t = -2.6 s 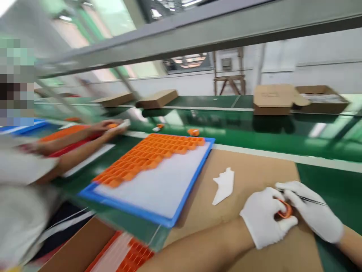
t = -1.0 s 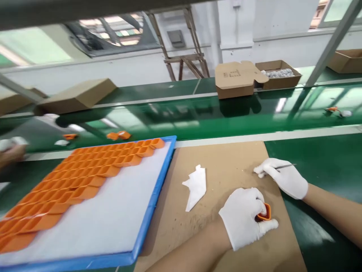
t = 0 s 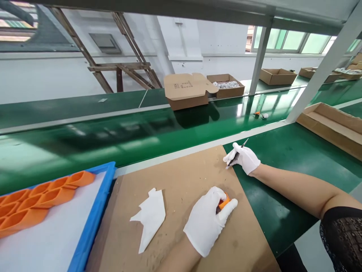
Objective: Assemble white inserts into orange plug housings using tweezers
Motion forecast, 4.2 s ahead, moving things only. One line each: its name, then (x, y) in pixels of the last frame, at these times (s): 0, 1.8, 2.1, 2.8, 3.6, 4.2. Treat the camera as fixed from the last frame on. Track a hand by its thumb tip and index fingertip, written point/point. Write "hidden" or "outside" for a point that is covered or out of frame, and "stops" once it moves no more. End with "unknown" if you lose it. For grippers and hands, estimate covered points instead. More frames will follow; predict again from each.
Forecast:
orange plug housing: (224, 202) (216, 209) (213, 209) (216, 210) (218, 211) (222, 214)
white insert with wired orange cap: (261, 115) (230, 192) (222, 194) (221, 197) (225, 192) (228, 200)
metal tweezers: (239, 151) (228, 192) (232, 190) (242, 184) (239, 193) (245, 189)
left hand: (231, 198)/(221, 208) (217, 179)/(220, 197) (216, 181)/(217, 201) (220, 182)/(224, 208) (221, 185)/(227, 207) (223, 188)/(231, 210)
right hand: (232, 141)/(231, 159) (214, 212)/(212, 184) (223, 201)/(215, 179) (218, 192)/(221, 194) (220, 199)/(215, 178) (221, 193)/(213, 184)

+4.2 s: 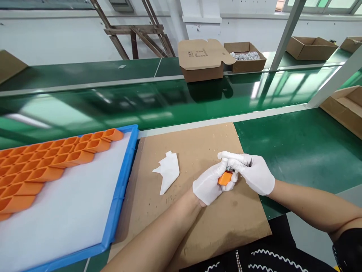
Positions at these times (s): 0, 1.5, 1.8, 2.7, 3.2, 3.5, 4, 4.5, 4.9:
orange plug housing: (225, 178) (221, 183) (220, 183) (215, 163) (219, 160) (216, 159) (221, 163) stops
white insert with wired orange cap: (232, 166) (232, 164) (232, 167) (238, 154) (240, 151) (242, 151) (243, 152) (236, 159) (234, 164)
metal tweezers: (249, 162) (249, 167) (250, 161) (255, 152) (255, 154) (257, 157) (261, 160) (253, 169) (251, 178)
left hand: (229, 158)/(234, 178) (222, 154)/(228, 176) (217, 150)/(228, 183) (226, 159)/(226, 162) (226, 162)/(219, 144) (227, 162)/(214, 155) (228, 168)/(223, 154) (223, 163)/(223, 154) (224, 166)/(225, 154)
right hand: (226, 161)/(220, 155) (228, 174)/(221, 156) (230, 173)/(224, 157) (235, 160)/(229, 149) (238, 155)/(234, 141) (242, 154)/(235, 143) (243, 155)/(237, 145) (237, 160)/(229, 156) (237, 166)/(225, 158)

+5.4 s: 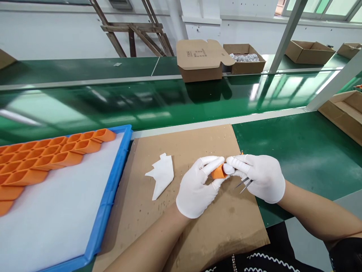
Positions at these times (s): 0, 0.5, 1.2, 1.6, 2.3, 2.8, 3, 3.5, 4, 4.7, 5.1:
orange plug housing: (218, 172) (221, 173) (217, 166) (222, 176) (226, 180) (223, 174) (222, 183) (221, 171) (216, 166) (213, 170) (217, 168)
white insert with wired orange cap: (231, 169) (230, 170) (227, 163) (231, 176) (235, 182) (234, 180) (234, 178) (234, 175) (235, 164) (231, 165) (242, 155)
metal tweezers: (244, 186) (240, 187) (246, 172) (248, 162) (248, 165) (247, 190) (245, 197) (242, 169) (250, 161) (247, 173) (264, 160)
left hand: (219, 172)/(225, 160) (221, 173)/(229, 161) (221, 168)/(221, 156) (225, 175)/(232, 164) (232, 179)/(238, 168) (231, 179)/(222, 157) (238, 186)/(229, 160) (230, 174)/(227, 160) (227, 165)/(225, 153) (229, 166)/(229, 162) (227, 172)/(225, 156)

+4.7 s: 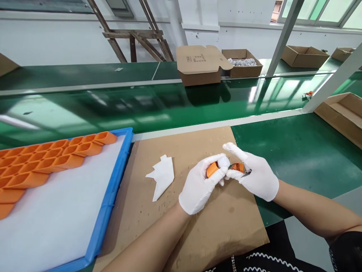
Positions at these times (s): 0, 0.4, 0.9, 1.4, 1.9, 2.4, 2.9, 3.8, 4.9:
orange plug housing: (213, 170) (216, 168) (213, 166) (212, 167) (216, 172) (219, 174) (220, 171) (223, 180) (227, 178)
white insert with wired orange cap: (230, 165) (240, 155) (240, 164) (238, 166) (233, 172) (231, 173) (228, 168) (234, 182) (238, 179)
metal tweezers: (245, 173) (261, 160) (259, 176) (257, 178) (251, 186) (244, 192) (230, 195) (249, 170) (242, 185)
left hand: (228, 166)/(228, 162) (226, 172)/(224, 157) (222, 172)/(217, 156) (222, 171)/(214, 160) (226, 175)/(218, 164) (228, 176)/(221, 165) (228, 174)/(220, 162) (237, 183)/(228, 172) (222, 178)/(230, 168)
right hand: (229, 170)/(221, 152) (237, 160)/(233, 144) (242, 164)/(233, 152) (241, 165)/(230, 153) (236, 168)/(225, 162) (242, 170)/(226, 161) (238, 177)/(224, 160) (227, 180)/(231, 188) (237, 177)/(241, 183)

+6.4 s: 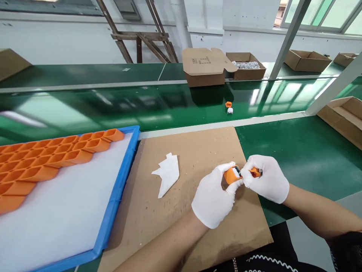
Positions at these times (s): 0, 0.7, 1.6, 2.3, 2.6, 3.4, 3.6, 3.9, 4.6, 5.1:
orange plug housing: (231, 175) (231, 174) (224, 159) (215, 160) (218, 164) (219, 163) (223, 167) (223, 169) (224, 172) (224, 172)
white insert with wired orange cap: (246, 173) (242, 170) (251, 144) (233, 158) (235, 158) (243, 155) (240, 162) (237, 168) stops
metal tweezers: (259, 173) hidden (266, 145) (248, 165) (245, 182) (263, 160) (260, 172) (262, 180) stops
left hand: (234, 179)/(232, 165) (238, 179)/(232, 164) (229, 161)/(225, 153) (227, 161)/(216, 151) (230, 166)/(219, 154) (229, 167)/(223, 152) (228, 170)/(225, 151) (225, 171)/(228, 153) (221, 172)/(230, 157) (224, 172)/(230, 157)
right hand: (246, 174)/(250, 180) (237, 172)/(247, 175) (252, 146)/(254, 151) (236, 161)/(229, 145) (238, 168)/(223, 155) (241, 161)/(234, 152) (241, 164)/(233, 155) (242, 172)/(238, 158) (240, 172)/(234, 155) (241, 172)/(233, 157)

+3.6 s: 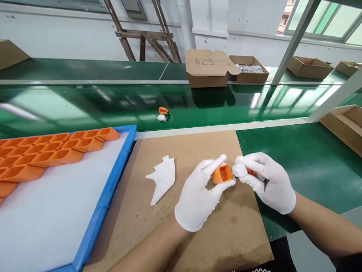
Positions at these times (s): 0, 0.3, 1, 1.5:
white insert with wired orange cap: (242, 171) (240, 178) stops
metal tweezers: (264, 184) (267, 193) (265, 195) (264, 196)
left hand: (228, 178)/(226, 157) (225, 179)/(230, 160) (221, 180)/(232, 165) (224, 180)/(232, 165)
right hand: (243, 172)/(235, 163) (243, 182)/(241, 168) (242, 182)/(238, 165) (243, 182)/(236, 166)

